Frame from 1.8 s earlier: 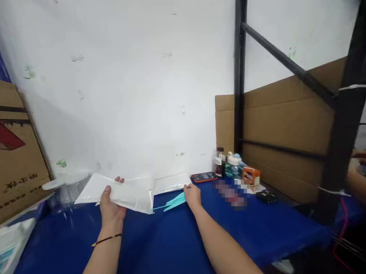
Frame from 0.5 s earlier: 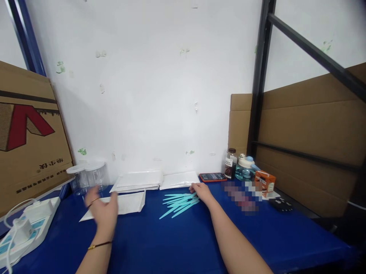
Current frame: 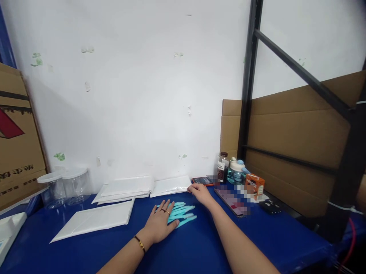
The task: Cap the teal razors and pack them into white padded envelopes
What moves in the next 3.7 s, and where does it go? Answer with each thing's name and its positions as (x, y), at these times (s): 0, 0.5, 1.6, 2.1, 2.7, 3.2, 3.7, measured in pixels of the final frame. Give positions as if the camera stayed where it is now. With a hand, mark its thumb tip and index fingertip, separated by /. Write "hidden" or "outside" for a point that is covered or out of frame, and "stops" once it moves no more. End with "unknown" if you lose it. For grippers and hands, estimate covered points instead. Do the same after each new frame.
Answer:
bunch of teal razors: (181, 213) (181, 218) (176, 222) (176, 222) (176, 222) hidden hidden
left hand: (178, 221)/(175, 203) (174, 217)/(172, 200) (170, 202)/(164, 206) (163, 200)/(159, 204) (167, 207)/(166, 208) (166, 207)/(165, 204) (161, 202)/(160, 204)
right hand: (190, 187)/(188, 192) (184, 200)/(181, 200) (179, 203)/(177, 200) (188, 197)/(187, 194) (178, 209)/(179, 208) (184, 204)/(184, 204) (189, 201)/(189, 202)

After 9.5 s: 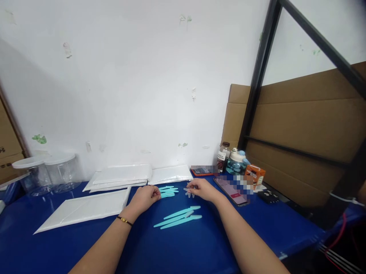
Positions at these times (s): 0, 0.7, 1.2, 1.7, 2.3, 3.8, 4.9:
teal razor: (181, 221) (181, 221) (181, 221) (181, 221) (175, 219) (170, 190) (172, 191)
left hand: (160, 197)/(160, 198) (163, 197)/(163, 198) (174, 217)/(172, 213) (161, 196)/(160, 196) (177, 217)/(175, 217) (165, 193)/(162, 197) (166, 193)/(163, 198)
right hand: (188, 192)/(188, 191) (190, 195)/(190, 194) (185, 216)/(184, 210) (190, 193)/(191, 193) (190, 218)/(190, 213) (184, 189)/(185, 188) (183, 190)/(183, 190)

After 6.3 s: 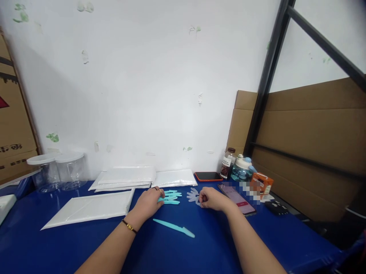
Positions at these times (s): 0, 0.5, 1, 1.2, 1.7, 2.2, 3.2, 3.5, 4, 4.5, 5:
teal razor: hidden (169, 196) (174, 192) (175, 190) (178, 195) (174, 221) stops
teal razor: hidden hidden hidden hidden hidden hidden (175, 200) (172, 216) stops
teal razor: hidden hidden hidden hidden hidden hidden hidden hidden (168, 199) (175, 195) (176, 195)
left hand: (163, 203)/(164, 201) (162, 198)/(162, 201) (170, 192)/(169, 196) (170, 192)/(169, 196) (174, 199)/(174, 202) (163, 202)/(164, 200) (170, 203)/(170, 204) (168, 207)/(168, 204) (162, 204)/(162, 205) (169, 198)/(168, 200) (172, 198)/(170, 200)
right hand: (204, 207)/(202, 205) (188, 195)/(188, 195) (189, 188)/(189, 187) (188, 189)/(187, 189) (188, 192)/(186, 192) (200, 202)/(195, 201) (186, 202)/(183, 202) (191, 199)/(187, 200) (192, 203)/(190, 203) (191, 193)/(191, 194) (187, 194)/(187, 197)

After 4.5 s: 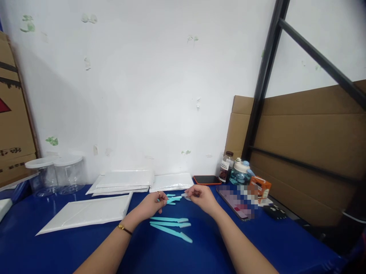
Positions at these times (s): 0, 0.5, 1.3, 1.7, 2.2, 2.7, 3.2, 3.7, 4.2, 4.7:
teal razor: (173, 199) (174, 198) (165, 223) stops
teal razor: hidden hidden hidden hidden hidden (169, 205) (168, 203) (170, 199) (170, 214) (170, 214)
left hand: (167, 201)/(166, 203) (170, 201)/(168, 203) (158, 203)/(159, 202) (158, 198)/(158, 202) (165, 198)/(164, 202) (164, 206)/(163, 205) (158, 204)/(158, 206) (160, 204)/(160, 205) (167, 208)/(166, 208) (159, 201)/(159, 200)
right hand: (189, 196)/(189, 197) (185, 197)/(185, 200) (202, 205)/(199, 205) (190, 197)/(188, 197) (186, 200)/(183, 200) (193, 195)/(191, 197) (189, 204)/(188, 204) (185, 206)/(183, 204) (187, 205)/(185, 205) (189, 197)/(190, 198)

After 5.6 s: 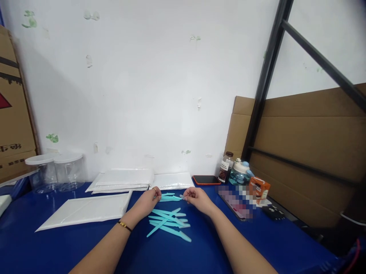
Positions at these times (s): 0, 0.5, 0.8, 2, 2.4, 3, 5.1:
bunch of teal razors: hidden hidden hidden (169, 219) (169, 219) (169, 219) (201, 188)
teal razor: (170, 198) (171, 199) (172, 205) (171, 207) hidden hidden hidden
left hand: (160, 197)/(160, 199) (161, 199)/(162, 201) (164, 207)/(165, 208) (161, 200)/(162, 203) (157, 196)/(156, 193) (158, 196)/(158, 197) unknown
right hand: (186, 198)/(185, 198) (184, 201)/(184, 200) (183, 206)/(183, 205) (184, 202)/(184, 202) (198, 187)/(198, 191) (188, 190)/(188, 190) (195, 183)/(191, 184)

